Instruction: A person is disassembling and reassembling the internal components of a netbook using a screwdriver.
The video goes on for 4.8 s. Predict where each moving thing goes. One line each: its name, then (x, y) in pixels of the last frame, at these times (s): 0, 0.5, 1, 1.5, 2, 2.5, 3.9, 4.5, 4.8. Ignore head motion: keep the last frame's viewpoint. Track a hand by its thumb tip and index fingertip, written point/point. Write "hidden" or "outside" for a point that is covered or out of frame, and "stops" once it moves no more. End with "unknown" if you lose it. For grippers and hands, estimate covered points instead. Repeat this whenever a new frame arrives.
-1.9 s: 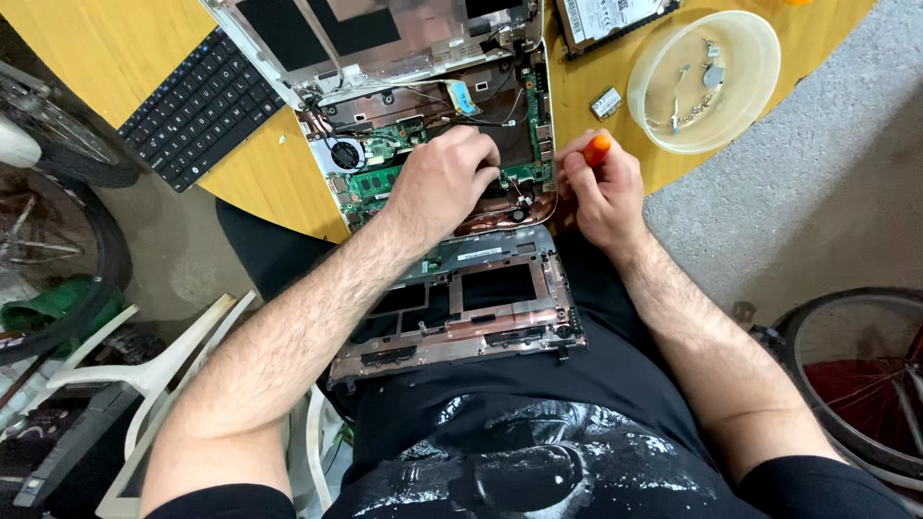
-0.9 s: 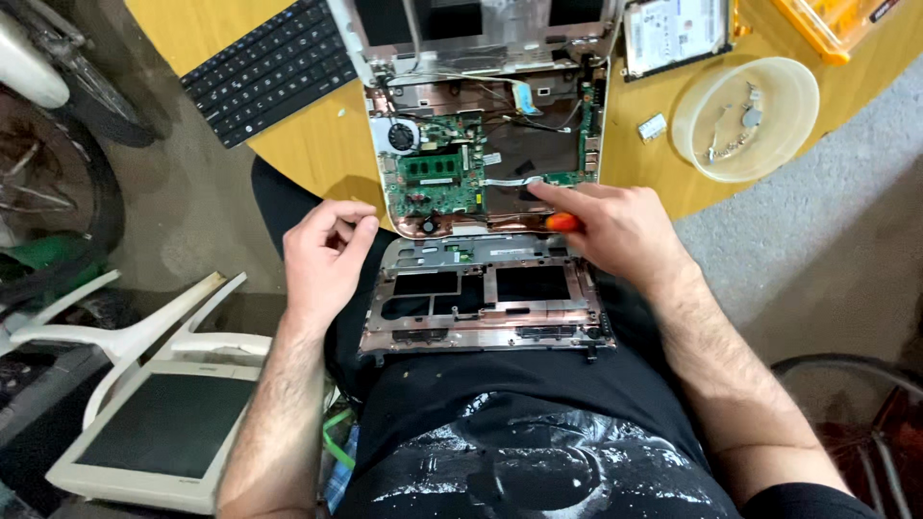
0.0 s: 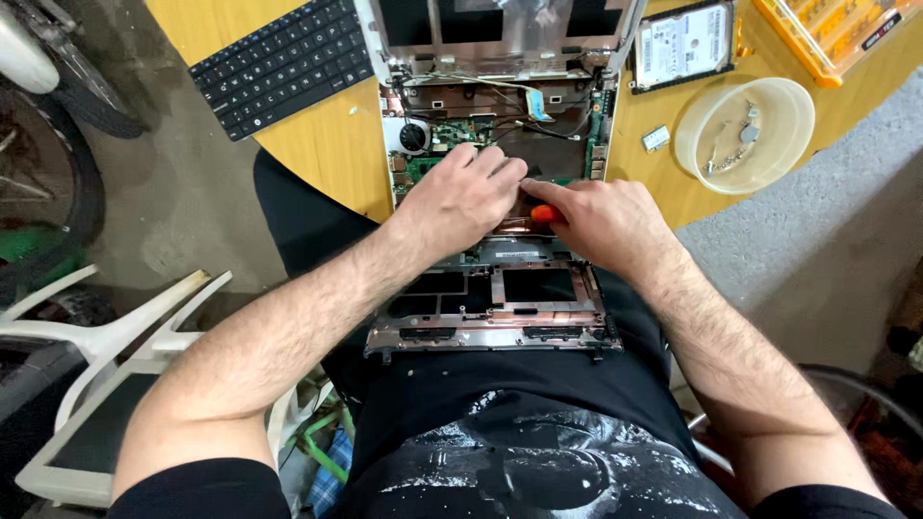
orange-handled screwdriver: (545, 213) (546, 213) (611, 218) (565, 213) (645, 301) (646, 233) (613, 188) stops
left hand: (507, 189)/(506, 186) (506, 194)/(498, 191) (482, 214)/(478, 210) (358, 252)/(381, 248) (372, 295)/(383, 277) (378, 285)/(389, 274) (490, 249)/(481, 245) (411, 212)/(413, 214) (402, 219)/(405, 219)
right hand: (556, 224)/(529, 185) (556, 226)/(533, 192) (605, 231)/(591, 201) (569, 218)/(553, 198) (607, 317)/(595, 297) (644, 244)/(631, 230) (614, 244)/(621, 245) (735, 126)/(730, 128) (710, 148)/(739, 148)

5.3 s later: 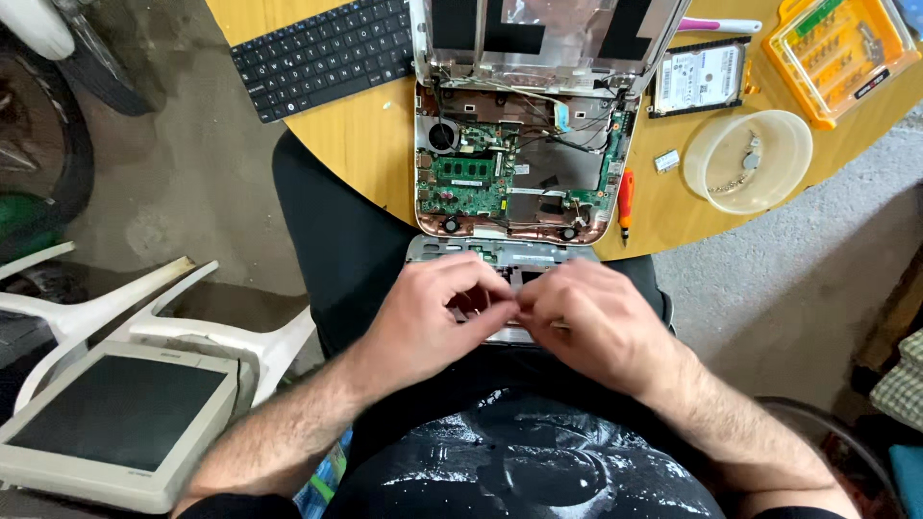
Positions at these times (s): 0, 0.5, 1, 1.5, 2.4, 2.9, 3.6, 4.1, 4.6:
short white ribbon cable: hidden (502, 322) (503, 324) (500, 329) (644, 185) stops
left hand: (517, 303)/(514, 304) (502, 320)/(496, 323) (510, 340)/(502, 322) (494, 331)/(488, 335) (374, 280)/(393, 245) (384, 256)/(402, 249) (471, 129)/(472, 117) (469, 141)/(469, 116) (438, 109)/(432, 109)
right hand: (521, 305)/(533, 323) (507, 327)/(500, 321) (502, 339)/(504, 339) (497, 346)/(512, 356) (650, 211)/(666, 223) (621, 293)/(620, 279) (614, 304)/(592, 279) (648, 308)/(607, 278) (555, 130)/(559, 126)

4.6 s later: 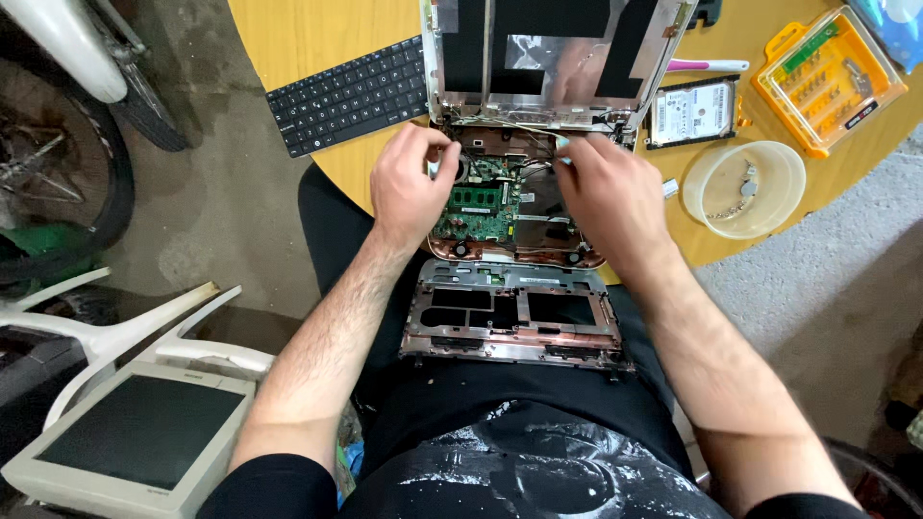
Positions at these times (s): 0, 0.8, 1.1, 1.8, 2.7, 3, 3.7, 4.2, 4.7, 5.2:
thin gray antenna wire: (519, 133) (495, 126) (487, 124) (464, 125) (460, 123) (463, 127) (454, 124) (467, 126) (463, 123) (453, 125)
left hand: (453, 146)/(447, 145) (442, 103)/(433, 115) (436, 110)/(425, 110) (450, 136)/(446, 141) (445, 125)/(437, 102) (440, 127)/(438, 106) (442, 127)/(434, 96) (436, 134)/(425, 90) (447, 118)/(435, 88) (439, 133)/(433, 92)
right hand: (561, 163)/(563, 159) (530, 145)/(533, 145) (535, 155)/(509, 111) (474, 122)/(484, 125) (474, 121)/(489, 121) (489, 146)/(489, 143) (480, 160)/(455, 123) (489, 133)/(502, 123) (484, 116)/(494, 128) (480, 135)/(483, 144)

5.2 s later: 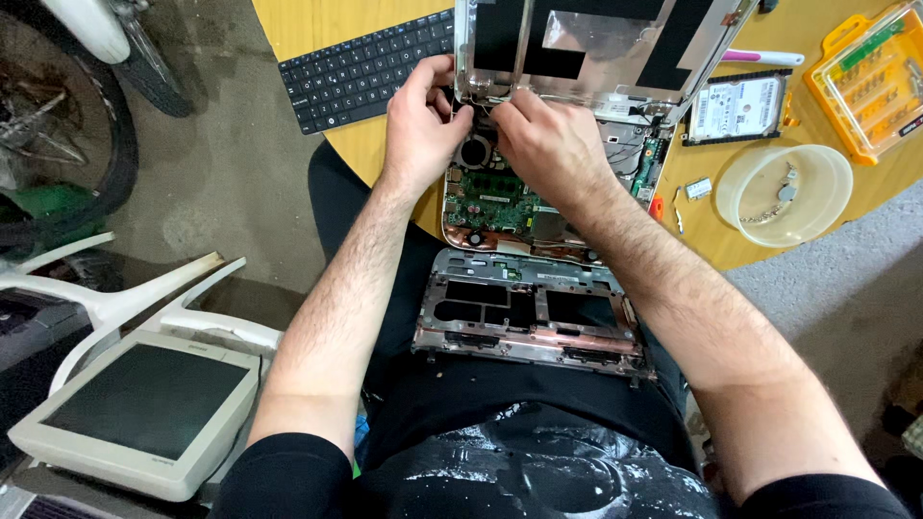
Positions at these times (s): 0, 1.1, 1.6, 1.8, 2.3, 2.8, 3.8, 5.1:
thin gray antenna wire: (483, 105) (497, 104) (480, 99) (439, 73) (427, 75) (458, 49) stops
left hand: (463, 111)/(460, 66) (479, 115)/(470, 125) (472, 127)/(480, 118) (475, 126)/(480, 120) (513, 129)/(517, 121) (526, 131)/(522, 129) (583, 149)/(583, 156) (478, 136)/(480, 135)
right hand: (508, 117)/(511, 127) (522, 117)/(522, 115) (498, 102)/(495, 93) (498, 84)/(491, 67) (481, 106)/(485, 98) (644, 148)/(636, 118) (641, 133)/(639, 124) (639, 149)/(633, 124)

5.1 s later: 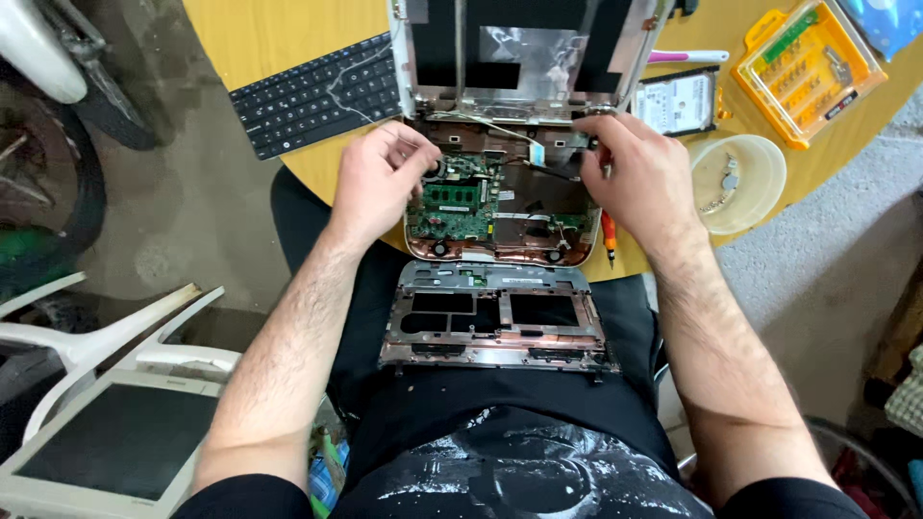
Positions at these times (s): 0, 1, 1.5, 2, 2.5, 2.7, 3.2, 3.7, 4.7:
thin gray antenna wire: (335, 87) (275, 105) (283, 107) (276, 103) (296, 104) (298, 105) (312, 103) (312, 103) (467, 163)
left hand: (430, 154)/(433, 152) (434, 132)/(422, 112) (431, 136)/(426, 130) (436, 142)/(428, 125) (432, 140)/(402, 117) (433, 137)/(408, 102) (430, 121)/(433, 124) (426, 128)/(427, 121) (419, 100)/(412, 98)
right hand: (587, 155)/(578, 132) (440, 98)/(441, 96) (450, 127)/(449, 120) (414, 90)/(421, 82) (412, 96)/(423, 93) (426, 96)/(429, 94) (456, 131)/(459, 121) (472, 153)/(497, 162) (542, 221)/(547, 221)

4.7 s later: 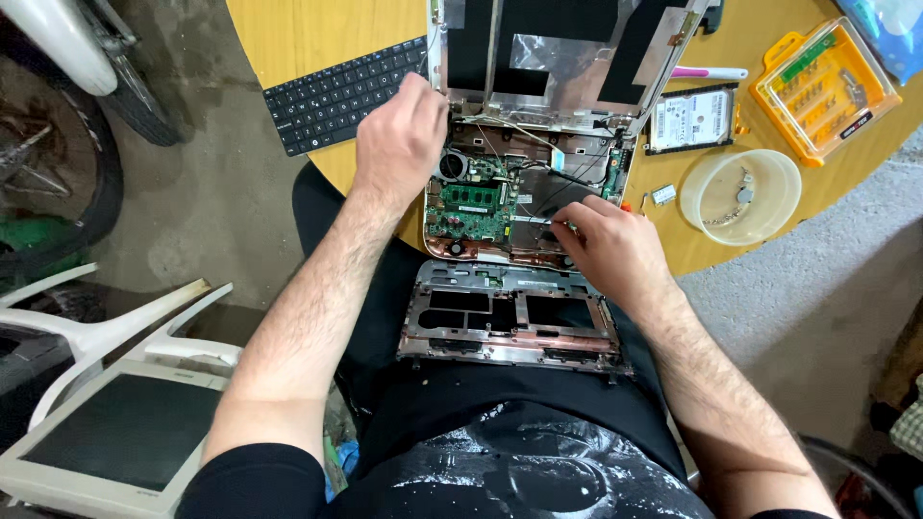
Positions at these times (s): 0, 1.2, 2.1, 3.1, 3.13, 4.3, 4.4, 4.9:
thin gray antenna wire: (498, 156) (511, 167) (453, 120) (453, 119) (453, 119) (460, 120) (461, 120) (468, 119)
left hand: (443, 102)/(437, 100) (440, 103)/(433, 73) (436, 111)/(430, 84) (433, 104)/(430, 82) (434, 104)/(430, 83) (428, 126)/(434, 119) (436, 128)/(440, 125) (454, 126)/(451, 115)
right hand: (557, 224)/(562, 223) (575, 234)/(589, 237) (471, 131)/(482, 139) (468, 128)/(482, 136) (468, 127)/(482, 136) (487, 138)/(493, 137) (487, 136)/(493, 136) (489, 137)/(500, 136)

